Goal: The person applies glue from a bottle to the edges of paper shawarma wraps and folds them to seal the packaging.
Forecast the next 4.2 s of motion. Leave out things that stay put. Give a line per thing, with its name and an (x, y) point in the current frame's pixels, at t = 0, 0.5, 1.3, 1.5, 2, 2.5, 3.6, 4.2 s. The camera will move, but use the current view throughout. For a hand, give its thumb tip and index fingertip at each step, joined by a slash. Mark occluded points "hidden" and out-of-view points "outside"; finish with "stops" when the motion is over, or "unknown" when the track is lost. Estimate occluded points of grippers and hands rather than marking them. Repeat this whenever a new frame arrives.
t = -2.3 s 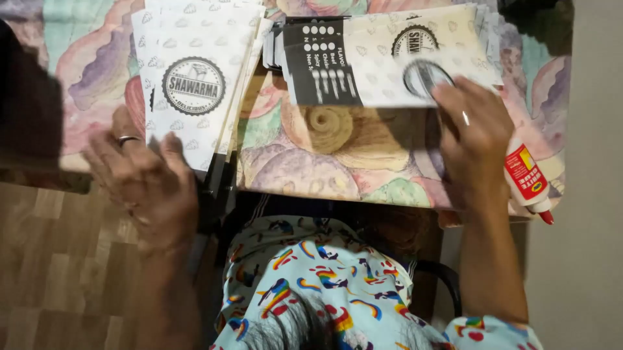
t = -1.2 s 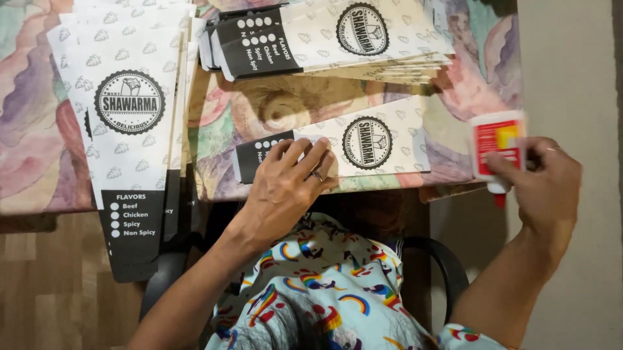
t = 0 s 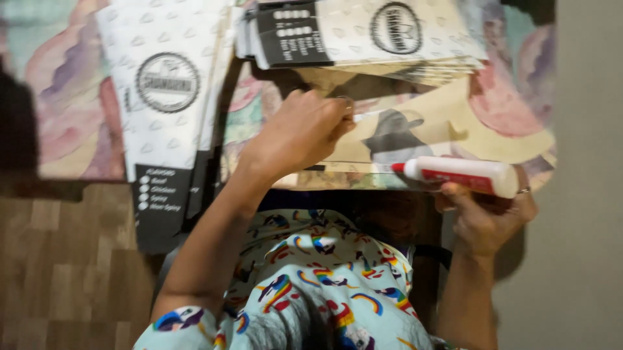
white glue bottle with red cap: (459, 175) (341, 164) (497, 140) stops
printed paper shawarma wrapper: (375, 141) (382, 137) (363, 139) (366, 139) (363, 138) (366, 30) (365, 21) (365, 21)
printed paper shawarma wrapper: (165, 117) (165, 117) (165, 117) (165, 117) (165, 117) (393, 168) (355, 147) (354, 148)
left hand: (351, 122)/(338, 127) (341, 123)/(336, 127) (353, 202)/(366, 152) (350, 199)/(366, 153) (348, 203)/(346, 134) (287, 184)/(310, 172) (345, 177)/(351, 166) (304, 182)/(312, 173)
right hand: (443, 181)/(478, 174) (328, 175)/(359, 157) (504, 135)/(541, 112) (347, 205)/(365, 159) (403, 189)/(437, 151) (416, 66)/(416, 31) (430, 170)/(426, 162) (429, 170)/(427, 165)

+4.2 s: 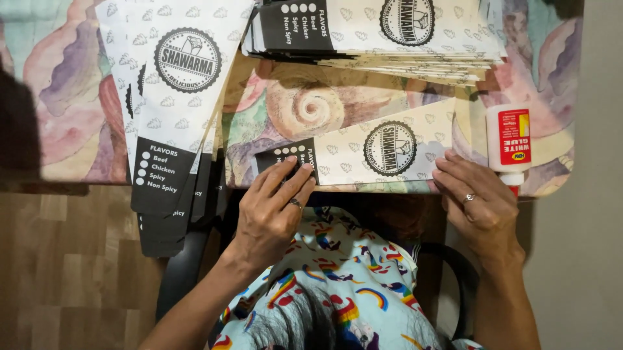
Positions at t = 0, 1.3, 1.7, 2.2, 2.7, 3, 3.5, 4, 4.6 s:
white glue bottle with red cap: (509, 144) (509, 144) (509, 144) (509, 144) (509, 144) (509, 144) (509, 144) (510, 149) (545, 158)
printed paper shawarma wrapper: (358, 154) (355, 156) (357, 153) (353, 153) (355, 153) (358, 154) (360, 153) (362, 153) (388, 140)
left hand: (307, 191)/(315, 181) (324, 190)/(324, 189) (362, 154)/(352, 146) (276, 165)/(266, 135) (297, 176)/(283, 137) (301, 176)/(286, 143) (325, 187)/(321, 168) (310, 184)/(317, 175) (318, 136)/(318, 115)
right hand: (436, 177)/(434, 173) (363, 178)/(356, 137) (370, 180)/(357, 135) (381, 184)/(391, 110) (383, 184)/(418, 96) (395, 168)/(427, 93) (402, 217)/(412, 174) (507, 163)/(530, 135) (534, 164)/(575, 158)

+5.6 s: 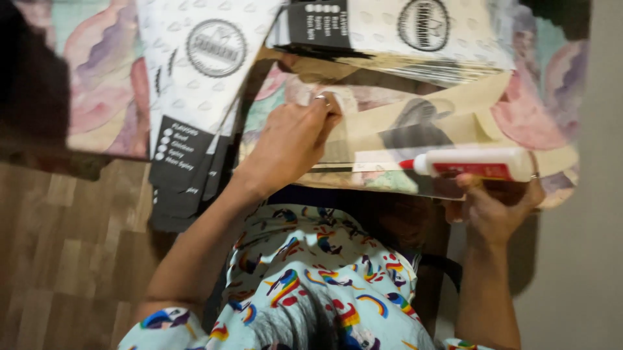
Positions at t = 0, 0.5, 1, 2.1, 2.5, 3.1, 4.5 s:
white glue bottle with red cap: (470, 164) (371, 160) (431, 166) (465, 190) (474, 185) (536, 156) (527, 151)
printed paper shawarma wrapper: (394, 131) (401, 132) (387, 141) (388, 145) (385, 144) (386, 146) (406, 28)
printed paper shawarma wrapper: (202, 82) (202, 82) (202, 82) (202, 82) (202, 82) (202, 82) (381, 132)
left hand: (336, 117)/(334, 116) (326, 124)/(324, 118) (353, 172)/(355, 136) (329, 210)/(350, 183) (344, 206)/(342, 197) (357, 188)/(360, 176) (333, 157)/(336, 147)
right hand: (462, 177)/(525, 167) (350, 174)/(386, 152) (450, 177)/(437, 139) (480, 189)/(473, 153) (493, 183)/(487, 151) (537, 152)/(546, 149) (440, 177)/(445, 165)

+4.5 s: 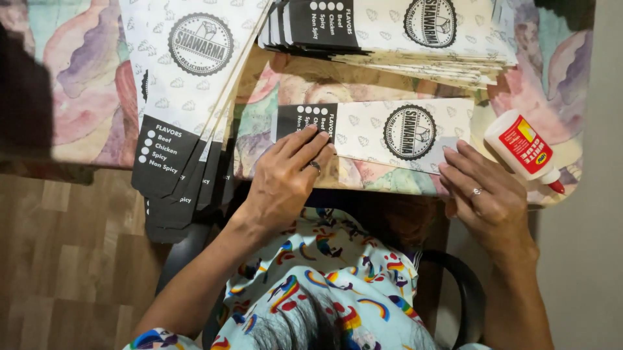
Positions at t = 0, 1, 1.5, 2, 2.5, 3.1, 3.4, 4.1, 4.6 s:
white glue bottle with red cap: (524, 149) (524, 149) (524, 149) (524, 149) (524, 149) (529, 155) (605, 152) (534, 162) (378, 154)
printed paper shawarma wrapper: (376, 132) (380, 130) (378, 129) (376, 131) (380, 130) (383, 127) (385, 126) (391, 126) (396, 119)
left hand: (326, 161)/(328, 151) (331, 158)/(326, 166) (388, 148)/(387, 137) (302, 128)/(286, 97) (325, 161)/(328, 130) (334, 164)/(337, 138) (321, 137)/(315, 147) (319, 115)/(311, 120) (315, 110)/(306, 117)
right hand: (438, 178)/(442, 166) (405, 165)/(408, 147) (407, 169)/(412, 105) (409, 169)/(414, 105) (417, 166)/(444, 98) (513, 174)/(545, 143) (572, 169)/outside (511, 169)/(570, 168) (352, 164)/(404, 140)

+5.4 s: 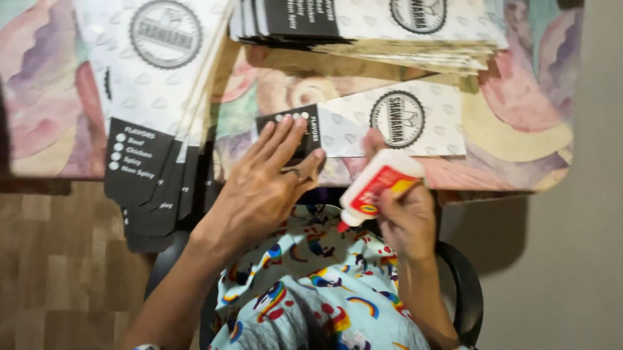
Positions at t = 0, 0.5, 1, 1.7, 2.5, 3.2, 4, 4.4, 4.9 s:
white glue bottle with red cap: (380, 188) (535, 161) (527, 154) (515, 142) (515, 142) (515, 142) (515, 142) (515, 142) (516, 137)
printed paper shawarma wrapper: (363, 122) (361, 124) outside (386, 6) stops
printed paper shawarma wrapper: (153, 75) (153, 75) (333, 99) (358, 130) stops
left hand: (310, 180)/(324, 150) (324, 182)/(323, 152) (237, 169)/(232, 163) (308, 172)/(318, 156) (316, 162)/(321, 156) (320, 161)/(323, 159) (350, 155)/(352, 149) (283, 151)/(264, 108) (324, 168)/(330, 144)
right hand: (380, 190)/(381, 152) (535, 156)/(549, 153) (476, 48)/(464, 29) (400, 168)/(397, 153) (424, 165)/(429, 164) (396, 167)/(398, 165) (390, 166)/(398, 92) (394, 162)/(440, 82) (517, 134)/(537, 120)

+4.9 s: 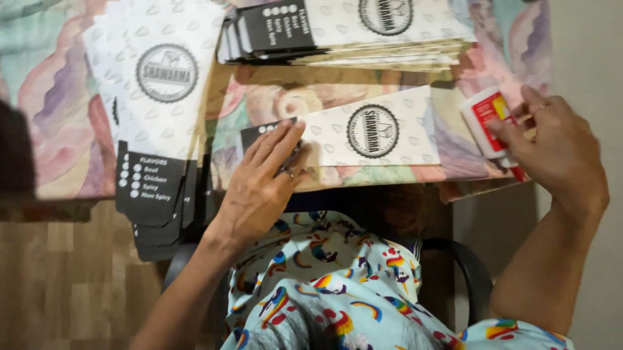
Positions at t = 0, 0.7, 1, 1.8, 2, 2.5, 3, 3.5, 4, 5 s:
white glue bottle with red cap: (493, 126) (497, 151) (505, 149) (322, 162) (296, 159) (351, 187) (511, 149) (495, 139) stops
printed paper shawarma wrapper: (341, 135) (358, 131) (354, 133) (345, 126) (342, 126) (331, 135) (331, 153) (342, 13) (343, 20) (343, 20)
printed paper shawarma wrapper: (161, 111) (161, 111) (161, 111) (161, 111) (161, 111) (158, 109) (155, 107) (153, 106) (342, 135) (346, 139)
left hand: (308, 171)/(311, 147) (294, 142)/(285, 145) (292, 137)/(266, 153) (288, 115)/(272, 128) (290, 114)/(271, 127) (308, 191)/(312, 160) (301, 179)/(305, 181) (97, 148)/(67, 139) (281, 178)/(292, 156) (299, 165)/(305, 163)
right hand: (494, 123)/(514, 109) (486, 158)/(542, 146) (497, 152)/(545, 144) (322, 171)/(347, 152) (300, 168)/(324, 145) (362, 186)/(366, 159) (518, 138)/(530, 147) (404, 55)/(401, 13) (405, 171)/(371, 150) (390, 158)/(391, 152)

